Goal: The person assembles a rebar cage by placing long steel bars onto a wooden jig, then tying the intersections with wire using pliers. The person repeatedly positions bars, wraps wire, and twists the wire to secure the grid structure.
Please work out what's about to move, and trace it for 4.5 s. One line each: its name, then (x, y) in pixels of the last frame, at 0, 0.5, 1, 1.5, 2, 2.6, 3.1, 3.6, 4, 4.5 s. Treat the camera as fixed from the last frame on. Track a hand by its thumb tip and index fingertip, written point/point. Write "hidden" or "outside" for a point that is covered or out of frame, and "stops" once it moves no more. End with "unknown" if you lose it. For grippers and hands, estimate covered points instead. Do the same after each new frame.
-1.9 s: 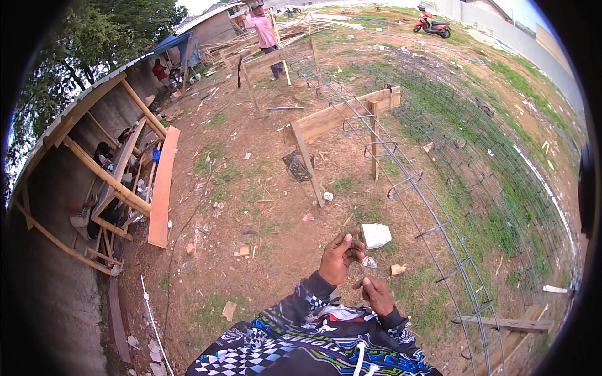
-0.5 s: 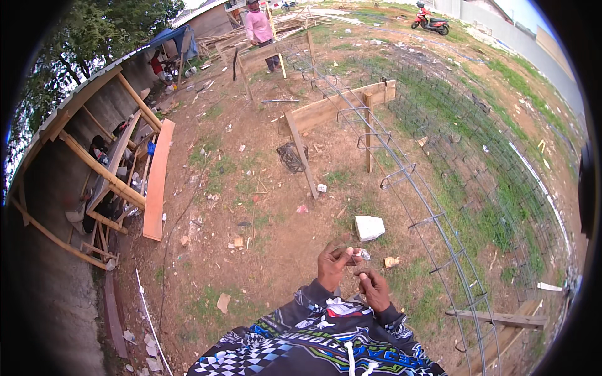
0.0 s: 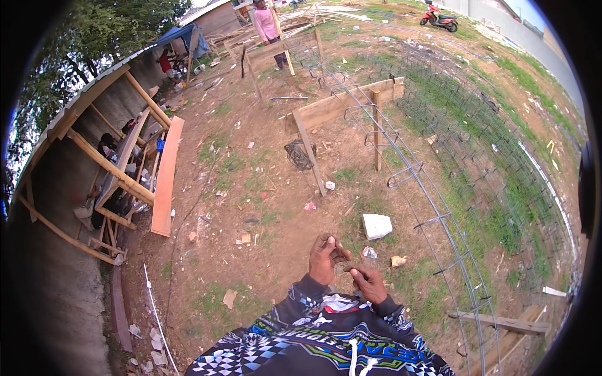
thin tie wire: (343, 262) (255, 220) (214, 206) (189, 211) (176, 212) (293, 177) (385, 261) (384, 256) (349, 237) (347, 240)
left hand: (333, 240)/(334, 239) (256, 225)/(259, 224) (209, 203)/(212, 202) (182, 207)/(185, 206) (173, 208)/(177, 204) (291, 177)/(301, 177) (382, 259)/(389, 263) (381, 255)/(387, 258) (347, 234)/(354, 237) (346, 238)/(352, 239)
right hand: (352, 272)/(346, 272) (366, 285)/(363, 288) (390, 279)/(396, 286) (410, 288)/(419, 294) (416, 297)/(423, 302) (505, 336)/(512, 349) unknown

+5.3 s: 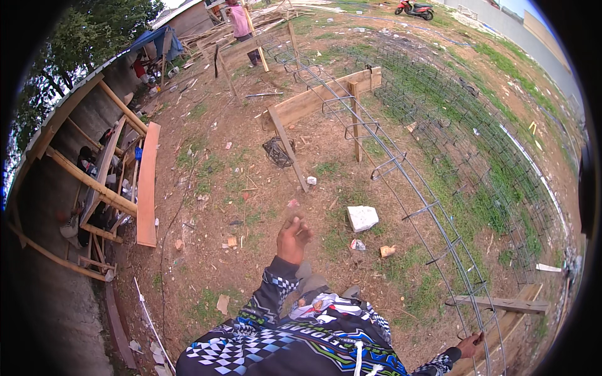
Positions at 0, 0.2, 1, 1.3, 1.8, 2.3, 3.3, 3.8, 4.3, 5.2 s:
thin tie wire: (296, 219) (298, 224) (292, 225) (281, 222) (242, 163) (284, 149) (184, 205) (261, 212) (215, 177) hidden
left hand: (295, 220)/(299, 217) (296, 225)/(300, 222) (290, 223)/(295, 221) (280, 221)/(285, 220) (242, 169)/(248, 166) (280, 151)/(286, 148) (187, 199)/(192, 197) (259, 212)/(255, 208) (216, 176)/(213, 173) (288, 106)/(285, 103)
right hand: (481, 333)/(481, 332) (483, 341)/(485, 336) (487, 354)/(482, 350) (492, 347)/(487, 342) (492, 302)/(484, 298) (463, 272)/(454, 271) (297, 254)/(294, 260) (264, 211)/(265, 211) (324, 147)/(323, 149) (341, 147)/(339, 149)

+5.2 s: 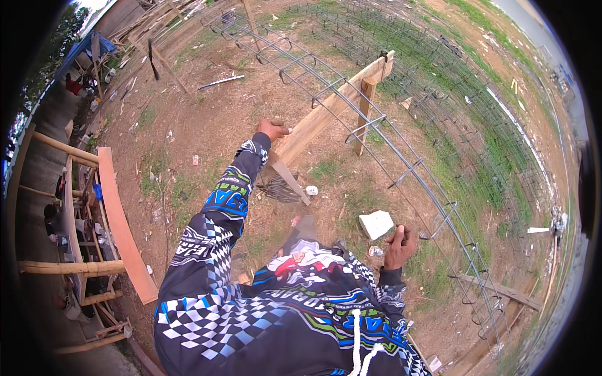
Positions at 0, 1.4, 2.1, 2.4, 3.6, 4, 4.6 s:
thin tie wire: hidden hidden (301, 128) (273, 117) (255, 69) (203, 59) (194, 49)
left hand: (288, 131)/(279, 122) (313, 122)/(331, 124) (299, 123)/(309, 124) (277, 116)/(288, 118) (256, 71)/(268, 69) (205, 61)/(213, 54) (190, 50)/(196, 45)
right hand: (401, 227)/(397, 227) (335, 202)/(334, 196) (421, 267)/(419, 263) (447, 305)/(448, 297) (381, 202)/(381, 205) (347, 224)/(331, 231) (301, 220)/(296, 207)

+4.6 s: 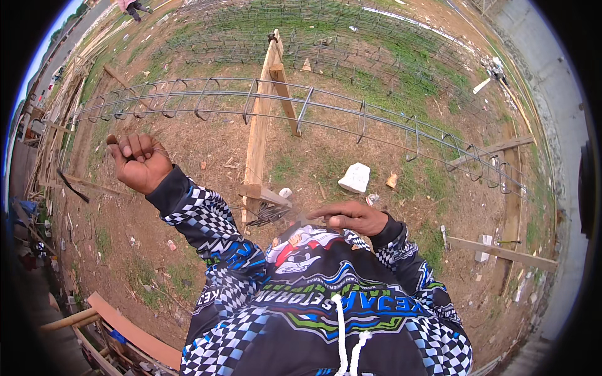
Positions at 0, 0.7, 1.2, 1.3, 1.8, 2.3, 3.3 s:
thin tie wire: (111, 144) (397, 166) (405, 190) (402, 185) (390, 153) (403, 162) (409, 159)
left hand: (107, 147)/(110, 138) (399, 150)/(400, 152) (406, 178)/(406, 182) (403, 177)/(402, 180) (390, 143)/(382, 143) (412, 154)/(402, 160) (408, 159)/(400, 162)
right hand: (330, 222)/(313, 215) (396, 181)/(388, 179) (406, 197)/(401, 197) (403, 194)/(398, 196) (397, 166)/(392, 167) (404, 170)/(400, 169) (415, 157)/(418, 158)

